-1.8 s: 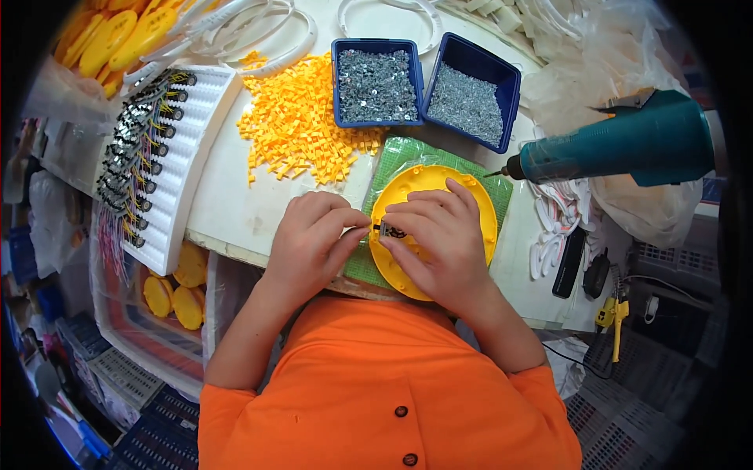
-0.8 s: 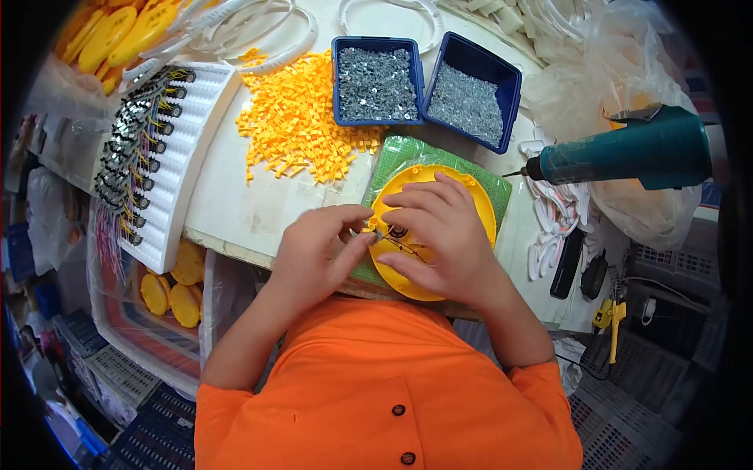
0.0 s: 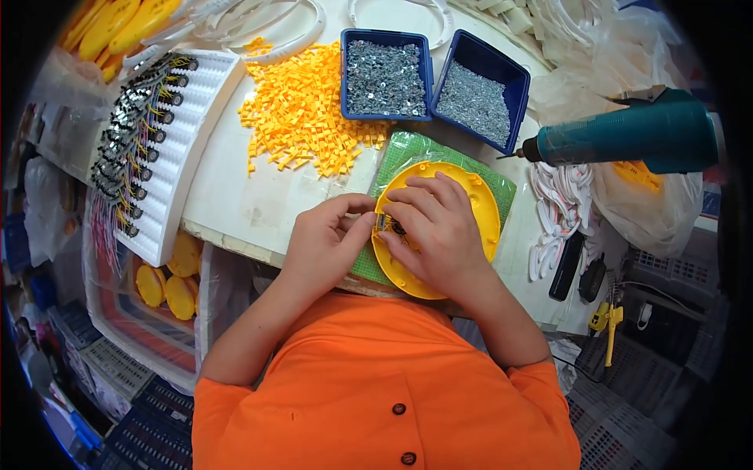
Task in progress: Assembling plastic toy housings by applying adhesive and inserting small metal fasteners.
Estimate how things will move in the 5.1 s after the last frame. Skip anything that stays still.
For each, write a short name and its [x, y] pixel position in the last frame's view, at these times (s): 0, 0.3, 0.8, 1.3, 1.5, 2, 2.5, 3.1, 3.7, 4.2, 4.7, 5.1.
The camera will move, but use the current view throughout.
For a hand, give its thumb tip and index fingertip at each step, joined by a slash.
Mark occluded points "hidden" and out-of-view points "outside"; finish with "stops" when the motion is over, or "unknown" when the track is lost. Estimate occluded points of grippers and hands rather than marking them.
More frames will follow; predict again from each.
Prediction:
yellow round cover with center hole: hidden hidden hidden hidden hidden hidden hidden hidden [613, 258] [235, 172] [204, 197] [211, 206]
white plastic ring: [400, 15] [400, 15] [400, 15] [400, 15] [400, 15] [400, 15] [400, 15] [400, 15] [400, 15] [400, 15] [406, 16] outside
small curved white strip with red lettering: hidden hidden hidden hidden hidden [519, 151] [437, 159] [445, 167] stops
left hand: [368, 219]/[372, 205] [376, 219]/[373, 195] [374, 217]/[393, 198] [362, 220]/[394, 208] [365, 218]/[391, 199] [363, 218]/[381, 191] [361, 216]/[381, 189] [351, 216]/[372, 192] [354, 211]/[370, 186] [295, 316]/[259, 197] [157, 258]/[169, 211] [157, 256]/[170, 209]
right hand: [389, 236]/[393, 209] [395, 233]/[393, 192] [431, 223]/[434, 187] [460, 220]/[468, 196] [537, 160]/[533, 148] [528, 161]/[528, 150] [455, 170]/[455, 159] [607, 142]/[611, 145] [624, 285]/[629, 293] [272, 319]/[282, 306] [346, 4]/[332, 0] outside

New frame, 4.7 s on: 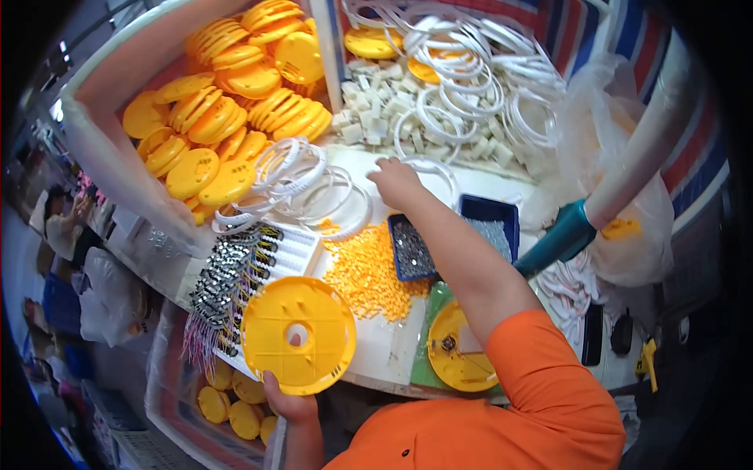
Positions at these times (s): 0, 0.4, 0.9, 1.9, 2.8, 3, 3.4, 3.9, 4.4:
yellow round cover with center hole: [299, 335] [305, 342] [351, 344] [408, 363] [398, 314] [415, 330] [434, 318] [431, 328] [405, 297]
white plastic ring: [426, 188] [427, 174] [347, 356] [410, 365] [400, 317] [415, 332] [438, 316] [438, 325] [407, 294]
left hand: [259, 373]/[268, 342] [259, 372]/[269, 340] [281, 349]/[307, 320] [368, 369]/[372, 326] [321, 311]/[325, 287] [352, 317]/[353, 311] [374, 324]/[372, 316] [371, 319]/[361, 313] [330, 304]/[339, 290]
right hand: [383, 185]/[373, 182] [411, 141]/[410, 143] [397, 294]/[383, 280] [446, 316]/[442, 305] [454, 330]/[440, 311] [463, 317]/[450, 304] [499, 306]/[485, 272] [500, 318]/[487, 280] [450, 363]/[443, 322]

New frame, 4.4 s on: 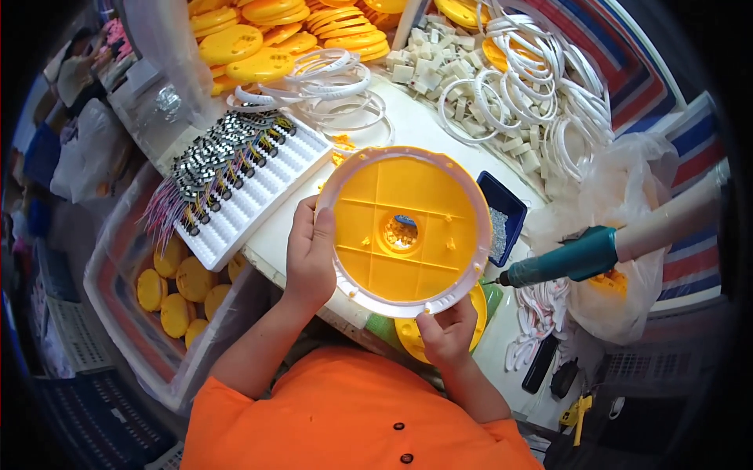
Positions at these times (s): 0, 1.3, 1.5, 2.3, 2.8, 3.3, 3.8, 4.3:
yellow round housing base with electronics and battery compartment: [438, 323] [438, 323] [438, 323] [449, 311] stops
yellow round cover with center hole: [402, 233] [445, 316] [445, 315] [446, 338] hidden hidden hidden hidden
left hand: [325, 208]/[339, 199] [397, 295]/[407, 278] [396, 295]/[407, 278] [425, 319]/[426, 284] [397, 323]/[421, 320] [412, 319]/[432, 302] [473, 231]/[474, 224] [470, 230]/[474, 225]
right hand: [418, 320]/[426, 275] [448, 332]/[459, 310] [446, 333]/[456, 311] [495, 314]/[492, 299] [451, 359]/[456, 348] [489, 244]/[492, 238] [491, 238]/[494, 234] [482, 305]/[484, 298]

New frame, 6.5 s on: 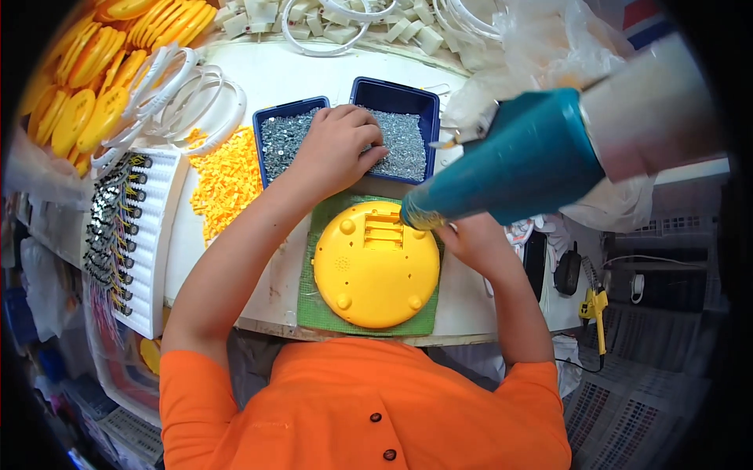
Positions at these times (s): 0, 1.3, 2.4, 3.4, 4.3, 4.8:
left hand: [380, 153]/[376, 145] [341, 208]/[355, 189] [317, 212]/[315, 209] [319, 252]/[315, 219] [376, 142]/[372, 135] [338, 207]/[332, 200]
right hand: [436, 217]/[431, 204] [405, 161]/[407, 150] [441, 265]/[443, 265] [415, 144]/[417, 135] [418, 319]/[418, 313] [407, 317]/[416, 313]

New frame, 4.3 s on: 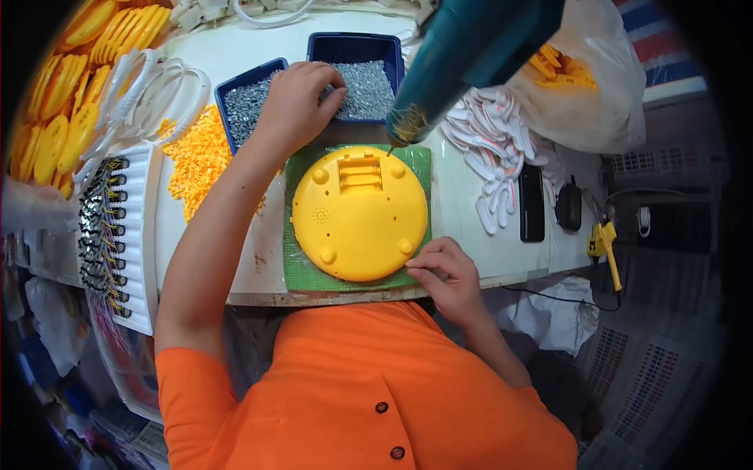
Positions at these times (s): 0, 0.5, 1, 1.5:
left hand: [341, 94]/[336, 89] [308, 161]/[301, 157] [335, 280]/[331, 274] [339, 269]/[335, 240]
right hand: [414, 270]/[413, 263] [402, 269]/[412, 264] [426, 238]/[439, 227] [554, 66]/[411, 23]

